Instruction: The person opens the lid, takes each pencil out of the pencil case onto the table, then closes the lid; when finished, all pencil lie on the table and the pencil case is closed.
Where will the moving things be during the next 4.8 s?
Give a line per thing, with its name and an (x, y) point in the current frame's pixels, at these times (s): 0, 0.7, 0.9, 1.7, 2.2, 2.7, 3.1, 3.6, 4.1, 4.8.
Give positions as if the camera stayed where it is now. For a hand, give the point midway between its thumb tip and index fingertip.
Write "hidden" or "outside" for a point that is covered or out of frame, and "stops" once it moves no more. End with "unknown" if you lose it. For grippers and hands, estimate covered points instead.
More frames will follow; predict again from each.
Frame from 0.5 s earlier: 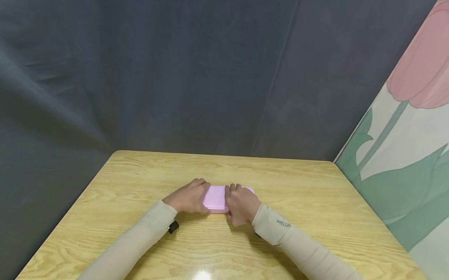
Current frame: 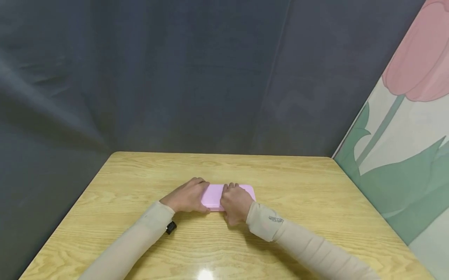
pink pencil case with hinged lid: (220, 197) (223, 197) (223, 198) (224, 197) (225, 190) stops
right hand: (232, 200) (235, 202) (237, 201) (252, 186) (258, 176) (257, 175) (255, 178) (255, 178) (252, 172) (235, 196)

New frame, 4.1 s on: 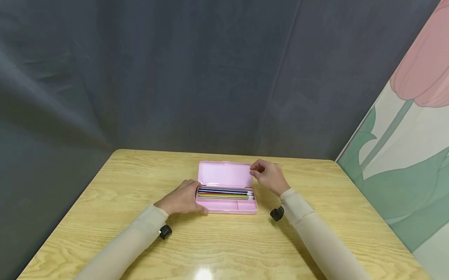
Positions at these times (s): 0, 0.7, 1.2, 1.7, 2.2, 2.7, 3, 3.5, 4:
yellow pencil: hidden hidden hidden hidden hidden (224, 196) (236, 187) (260, 181) (271, 192)
right hand: (255, 173) (237, 196) (236, 197) (235, 198) (235, 198) (233, 197) (240, 187) (263, 175) (276, 184)

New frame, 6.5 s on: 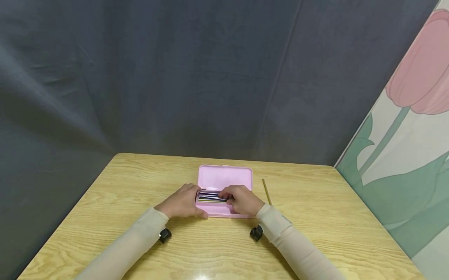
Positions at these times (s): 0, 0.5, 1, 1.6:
dark blue pencil: hidden hidden (225, 201) (232, 190)
right hand: (229, 199) (229, 202) (229, 202) (234, 189)

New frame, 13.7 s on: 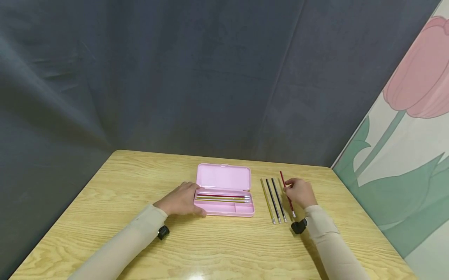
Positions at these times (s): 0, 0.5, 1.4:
right hand: (290, 186) (288, 193) (284, 176)

